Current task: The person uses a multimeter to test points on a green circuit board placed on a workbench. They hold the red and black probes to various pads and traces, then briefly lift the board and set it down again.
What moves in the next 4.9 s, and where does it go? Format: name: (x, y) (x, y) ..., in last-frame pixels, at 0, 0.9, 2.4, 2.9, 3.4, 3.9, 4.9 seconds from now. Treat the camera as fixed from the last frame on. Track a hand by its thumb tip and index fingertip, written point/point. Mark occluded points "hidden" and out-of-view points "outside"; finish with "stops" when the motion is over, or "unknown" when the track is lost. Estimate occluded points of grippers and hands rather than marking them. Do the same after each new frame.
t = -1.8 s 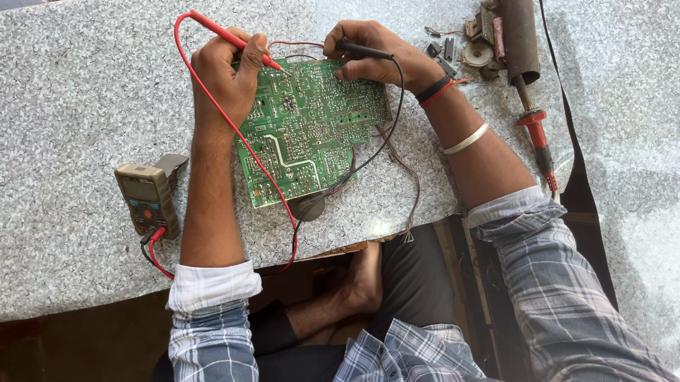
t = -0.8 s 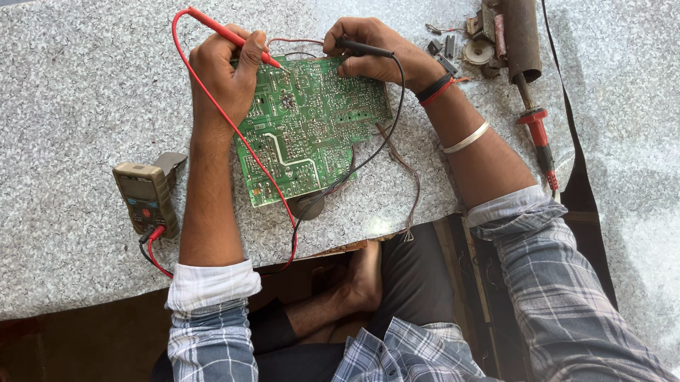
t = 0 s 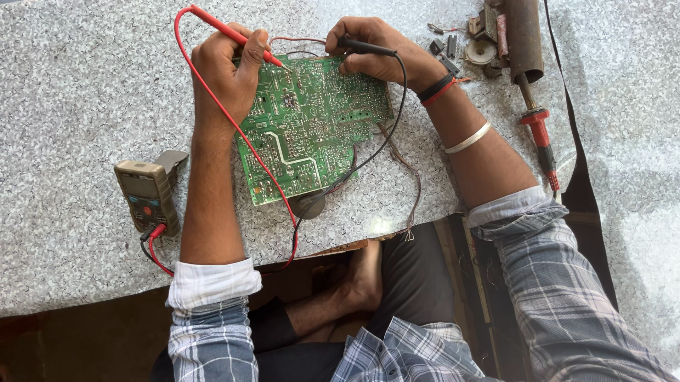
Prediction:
red multimeter probe: (239, 38) (240, 24) (242, 10) (244, 8) (247, 7) (247, 9) (244, 12)
black multimeter probe: (367, 48) (362, 35) (361, 22) (362, 20) (366, 21) (364, 22) (361, 24)
left hand: (264, 32)/(263, 49) (266, 16)/(265, 37) (267, 3)/(265, 24) (268, 2)/(266, 23) (275, 1)/(272, 18) (273, 4)/(272, 24) (270, 6)/(268, 26)
right hand: (344, 69)/(330, 51) (345, 56)/(331, 39) (343, 43)/(330, 28) (343, 40)/(330, 25) (347, 41)/(337, 27) (344, 41)/(333, 28) (342, 44)/(330, 28)

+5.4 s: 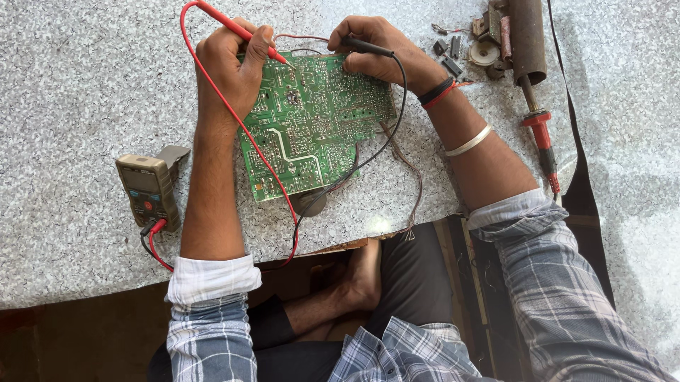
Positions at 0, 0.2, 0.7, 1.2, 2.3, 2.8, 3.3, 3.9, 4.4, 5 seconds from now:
red multimeter probe: (242, 33) (248, 33) (249, 33) (251, 34) stops
left hand: (270, 26)/(269, 45) (275, 27)/(273, 45) (276, 29)/(275, 45) (279, 31)/(276, 47) stops

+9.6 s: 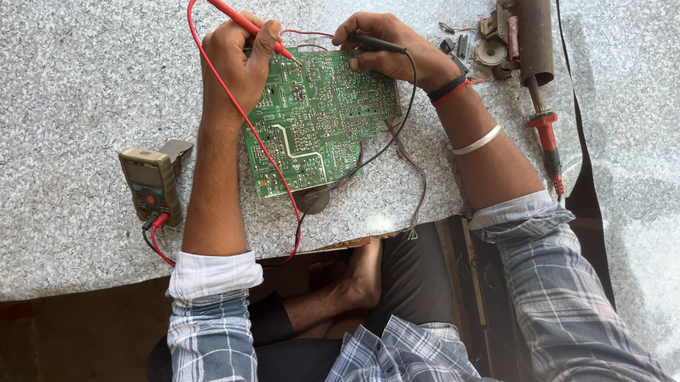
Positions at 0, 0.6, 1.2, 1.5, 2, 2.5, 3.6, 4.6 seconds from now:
red multimeter probe: (249, 27) (251, 28) (255, 33) (255, 35) (250, 37) (251, 38) (254, 40) (308, 67)
black multimeter probe: (376, 42) (379, 44) (381, 48) (378, 52) (375, 52) (376, 52) (374, 56) (402, 62)
left hand: (277, 23)/(274, 40) (279, 23)/(275, 42) (282, 28)/(278, 46) (281, 33)/(277, 47) (278, 33)/(274, 47) (279, 33)/(274, 49) (275, 35)/(276, 48) (315, 57)/(309, 63)
right hand: (351, 67)/(338, 44) (350, 69)/(339, 45) (356, 71)/(341, 49) (359, 74)/(341, 52) (356, 74)/(338, 55) (356, 72)/(341, 53) (355, 75)/(341, 56) (376, 82)/(368, 62)

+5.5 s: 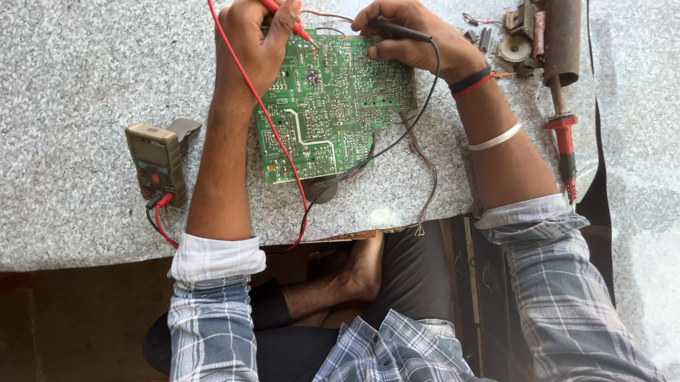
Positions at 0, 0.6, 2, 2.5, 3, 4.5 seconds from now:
red multimeter probe: (282, 14) (251, 8) (243, 16) (242, 20) (249, 23) (267, 33)
black multimeter probe: (399, 31) (382, 36) (368, 48) (362, 52) (367, 51) (382, 53)
left hand: (293, 3)/(288, 21) (280, 5)/(275, 24) (271, 12)/(269, 30) (269, 17)/(267, 36) (275, 19)/(272, 35) (289, 30)/(284, 44)
right hand: (367, 55)/(356, 30) (354, 58)/(343, 32) (353, 58)/(338, 38) (349, 60)/(335, 43) (348, 59)/(338, 44) (358, 66)/(346, 54)

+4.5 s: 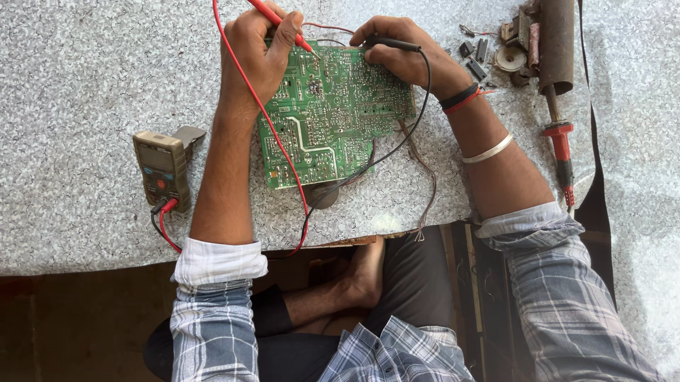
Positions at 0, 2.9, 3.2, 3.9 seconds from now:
red multimeter probe: (276, 20) hidden (323, 68) (293, 74)
black multimeter probe: (391, 42) (425, 61) (402, 71) (371, 98)
green circuit board: (333, 110) (333, 110) (333, 110) (335, 144)
right hand: (367, 56)/(354, 44) (384, 63)/(377, 72) (367, 65)/(358, 60) (340, 77)/(333, 66)

